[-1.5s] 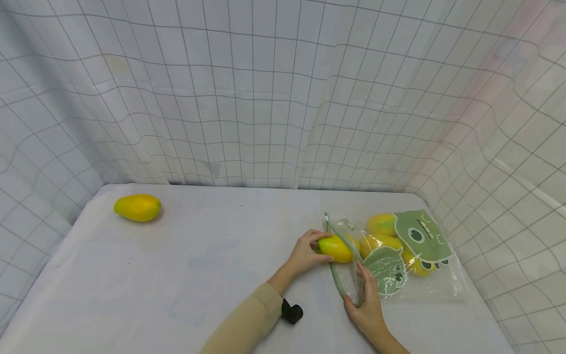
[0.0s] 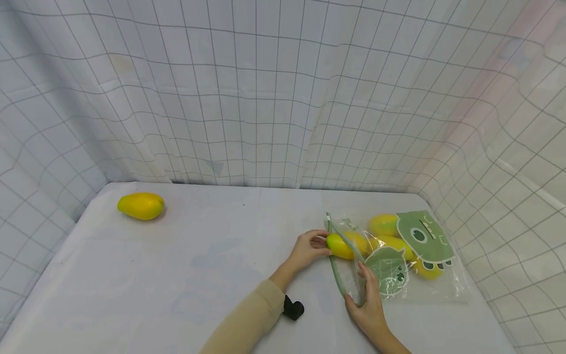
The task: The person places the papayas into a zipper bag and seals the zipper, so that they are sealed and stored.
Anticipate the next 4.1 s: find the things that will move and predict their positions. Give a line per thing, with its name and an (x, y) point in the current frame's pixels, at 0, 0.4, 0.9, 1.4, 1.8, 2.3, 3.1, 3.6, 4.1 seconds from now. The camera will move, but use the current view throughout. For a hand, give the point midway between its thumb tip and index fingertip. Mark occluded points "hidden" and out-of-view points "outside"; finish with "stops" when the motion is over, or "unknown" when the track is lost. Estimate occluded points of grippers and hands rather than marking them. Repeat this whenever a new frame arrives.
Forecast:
yellow papaya: (348, 245) (352, 243) (356, 242) stops
left hand: (322, 242) (326, 241) (330, 241) (334, 242) (331, 242) (299, 222) (183, 197) (134, 200) (135, 201)

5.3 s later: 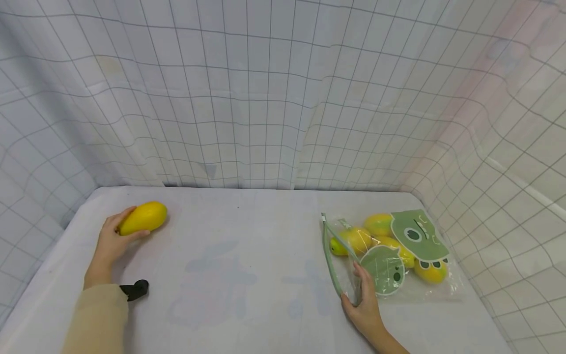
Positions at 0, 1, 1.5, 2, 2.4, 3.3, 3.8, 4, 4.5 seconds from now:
yellow papaya: (143, 218) (186, 214) (251, 227) (301, 249) (314, 252) (331, 257) (336, 260) stops
left hand: (132, 216) (170, 216) (235, 227) (286, 247) (301, 249) (317, 254) (324, 257) stops

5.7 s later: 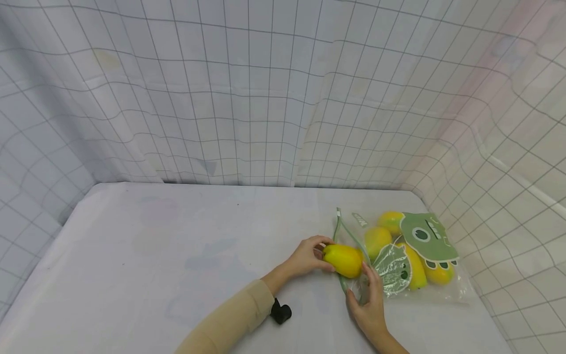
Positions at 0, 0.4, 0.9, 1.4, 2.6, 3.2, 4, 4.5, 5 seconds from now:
yellow papaya: (343, 260) (346, 262) (349, 264) (353, 264) stops
left hand: (326, 256) (328, 258) (332, 260) (337, 260) (337, 259) (343, 261) (339, 260) (339, 258) (339, 253)

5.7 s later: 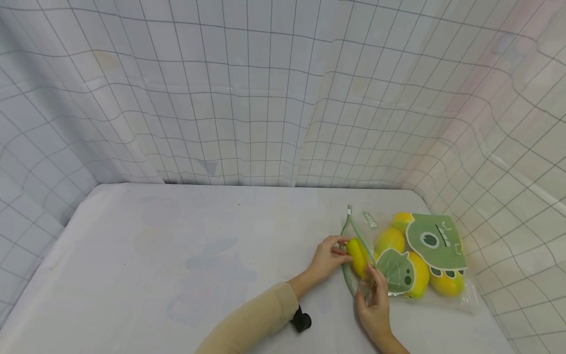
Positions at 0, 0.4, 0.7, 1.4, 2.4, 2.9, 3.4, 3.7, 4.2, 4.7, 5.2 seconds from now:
left hand: (342, 250) (346, 250) (346, 250) (348, 251) (344, 252) (342, 252) (340, 251) (329, 232) (326, 217) (334, 219) (336, 220)

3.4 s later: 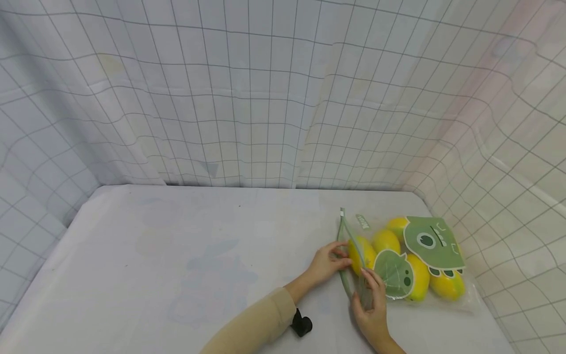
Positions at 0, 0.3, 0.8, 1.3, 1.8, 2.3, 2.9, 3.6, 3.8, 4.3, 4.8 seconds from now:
left hand: (340, 253) (330, 233) (326, 218) (335, 220) (337, 221) (337, 222) (335, 224) (331, 224) stops
right hand: (349, 283) (349, 282) (349, 282) (349, 281) (346, 279) (345, 278) (347, 279) (377, 216) (371, 203) (346, 197) (334, 207)

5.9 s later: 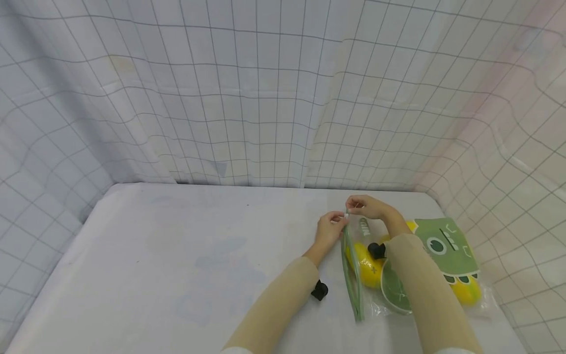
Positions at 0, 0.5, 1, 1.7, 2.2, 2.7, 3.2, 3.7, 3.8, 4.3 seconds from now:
left hand: (338, 217) (338, 217) (337, 222) (339, 233) (341, 242) (344, 255) (344, 272) (347, 286) (347, 289) (350, 306)

